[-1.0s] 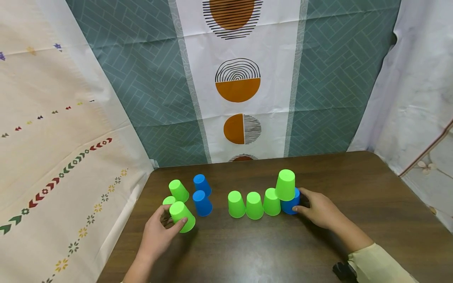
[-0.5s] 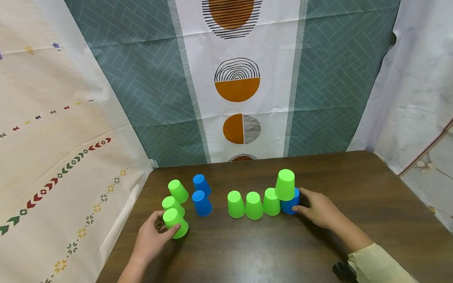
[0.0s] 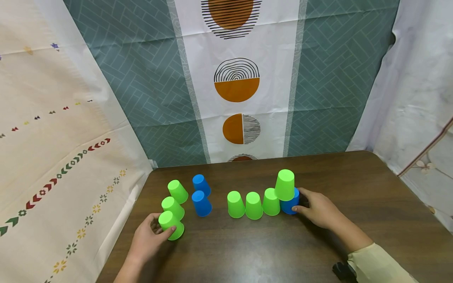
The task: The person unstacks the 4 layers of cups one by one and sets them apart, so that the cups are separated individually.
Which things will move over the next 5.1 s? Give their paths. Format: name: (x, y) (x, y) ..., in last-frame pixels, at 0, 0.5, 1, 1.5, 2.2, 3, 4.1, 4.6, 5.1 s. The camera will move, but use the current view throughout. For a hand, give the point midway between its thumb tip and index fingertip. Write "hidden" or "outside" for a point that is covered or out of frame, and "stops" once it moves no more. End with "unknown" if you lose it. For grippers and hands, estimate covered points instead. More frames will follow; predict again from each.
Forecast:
left hand: (168, 222) (168, 223) (168, 224) (168, 224) (168, 224) (175, 204) (253, 181) (278, 179) (285, 180)

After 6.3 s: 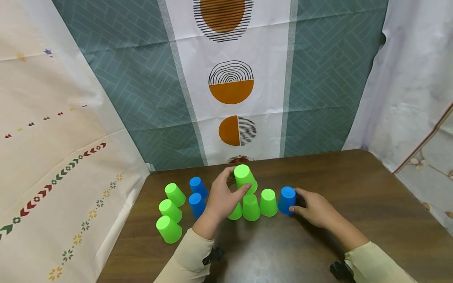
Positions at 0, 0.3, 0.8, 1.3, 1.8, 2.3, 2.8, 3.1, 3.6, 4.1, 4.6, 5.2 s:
green plastic cup: (246, 179) (229, 179) (211, 182) (198, 188) (197, 199) (197, 210) (196, 219) (195, 219) (195, 221) (195, 221) (195, 222) (190, 219)
left hand: (243, 177) (228, 177) (209, 179) (196, 186) (194, 196) (195, 207) (193, 215) (193, 217) (194, 218) (194, 220) (193, 217) (206, 199)

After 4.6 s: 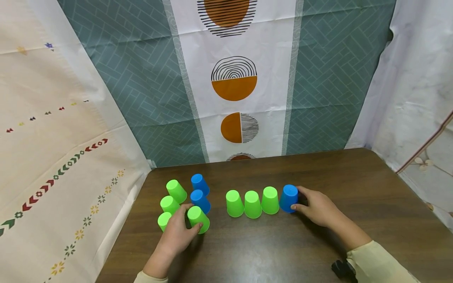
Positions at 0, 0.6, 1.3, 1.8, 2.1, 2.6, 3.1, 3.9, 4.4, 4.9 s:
green plastic cup: (234, 204) (234, 204) (235, 203) (230, 198) (212, 194) (160, 198) (135, 211) (149, 227) stops
left hand: (195, 214) (208, 196) (233, 196) (226, 192) (206, 187) (152, 190) (127, 203) (142, 219) stops

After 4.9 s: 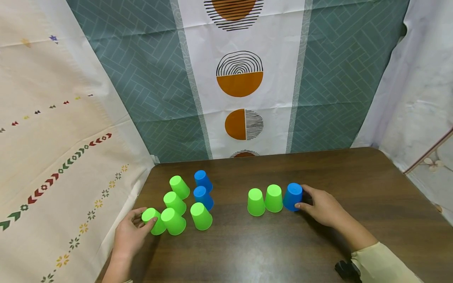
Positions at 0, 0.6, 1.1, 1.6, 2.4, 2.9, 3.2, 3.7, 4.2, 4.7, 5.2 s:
green plastic cup: (256, 202) (256, 202) (256, 202) (256, 202) (255, 202) (234, 205) (229, 206) stops
left hand: (148, 214) (148, 214) (152, 199) (227, 193) (254, 197) (234, 200) (227, 201) (226, 201) (225, 200) (246, 189) (270, 190)

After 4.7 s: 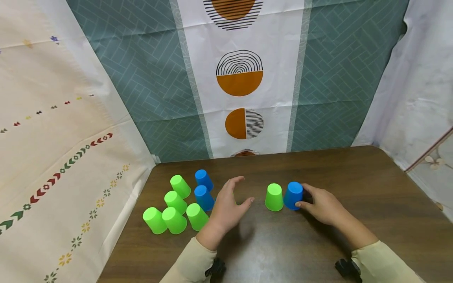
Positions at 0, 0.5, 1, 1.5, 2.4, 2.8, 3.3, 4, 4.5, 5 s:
green plastic cup: (274, 197) (274, 197) (275, 198) (272, 197) (261, 195) (255, 202) (239, 223) (220, 228) stops
left hand: (246, 188) (271, 189) (275, 194) (272, 194) (260, 192) (253, 199) (237, 219) (218, 226) stops

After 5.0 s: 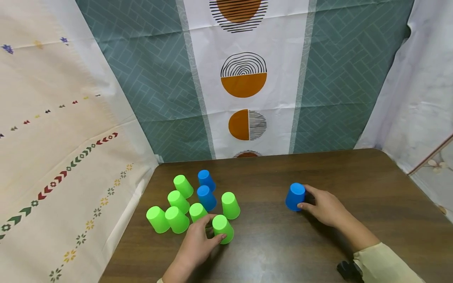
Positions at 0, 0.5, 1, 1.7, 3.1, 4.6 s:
blue plastic cup: (296, 197) (293, 199) (276, 209) (249, 221) (242, 227) hidden
right hand: (298, 196) (293, 198) (275, 209) (248, 221) (241, 228) unknown

